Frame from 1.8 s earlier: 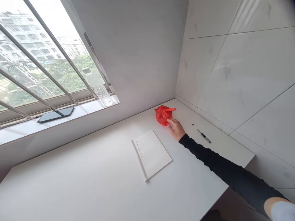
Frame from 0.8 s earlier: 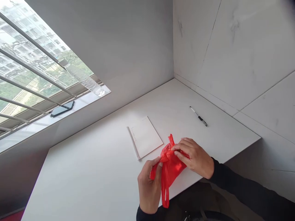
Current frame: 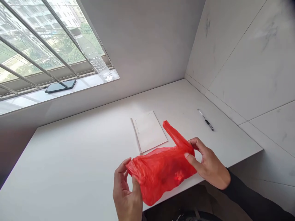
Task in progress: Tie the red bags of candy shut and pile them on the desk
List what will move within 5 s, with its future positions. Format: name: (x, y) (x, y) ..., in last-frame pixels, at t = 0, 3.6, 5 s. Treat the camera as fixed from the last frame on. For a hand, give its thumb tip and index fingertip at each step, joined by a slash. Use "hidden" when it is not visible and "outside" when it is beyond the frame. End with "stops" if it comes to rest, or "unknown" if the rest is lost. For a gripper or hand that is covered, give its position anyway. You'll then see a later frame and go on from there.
red plastic bag of candy: (162, 170) (159, 188) (161, 191)
left hand: (139, 168)/(132, 161) (137, 187)/(142, 187) (141, 192)/(139, 179)
right hand: (186, 151)/(187, 150) (164, 170)/(160, 167) (178, 188)/(170, 183)

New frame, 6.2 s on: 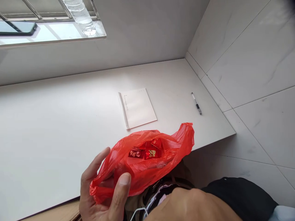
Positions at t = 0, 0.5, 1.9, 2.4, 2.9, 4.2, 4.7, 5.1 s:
red plastic bag of candy: (143, 161) (139, 162) outside (137, 196) (131, 182) (146, 133) (143, 139) (139, 148)
left hand: (128, 167)/(104, 151) (109, 179)/(108, 167) (162, 195)/(153, 151) unknown

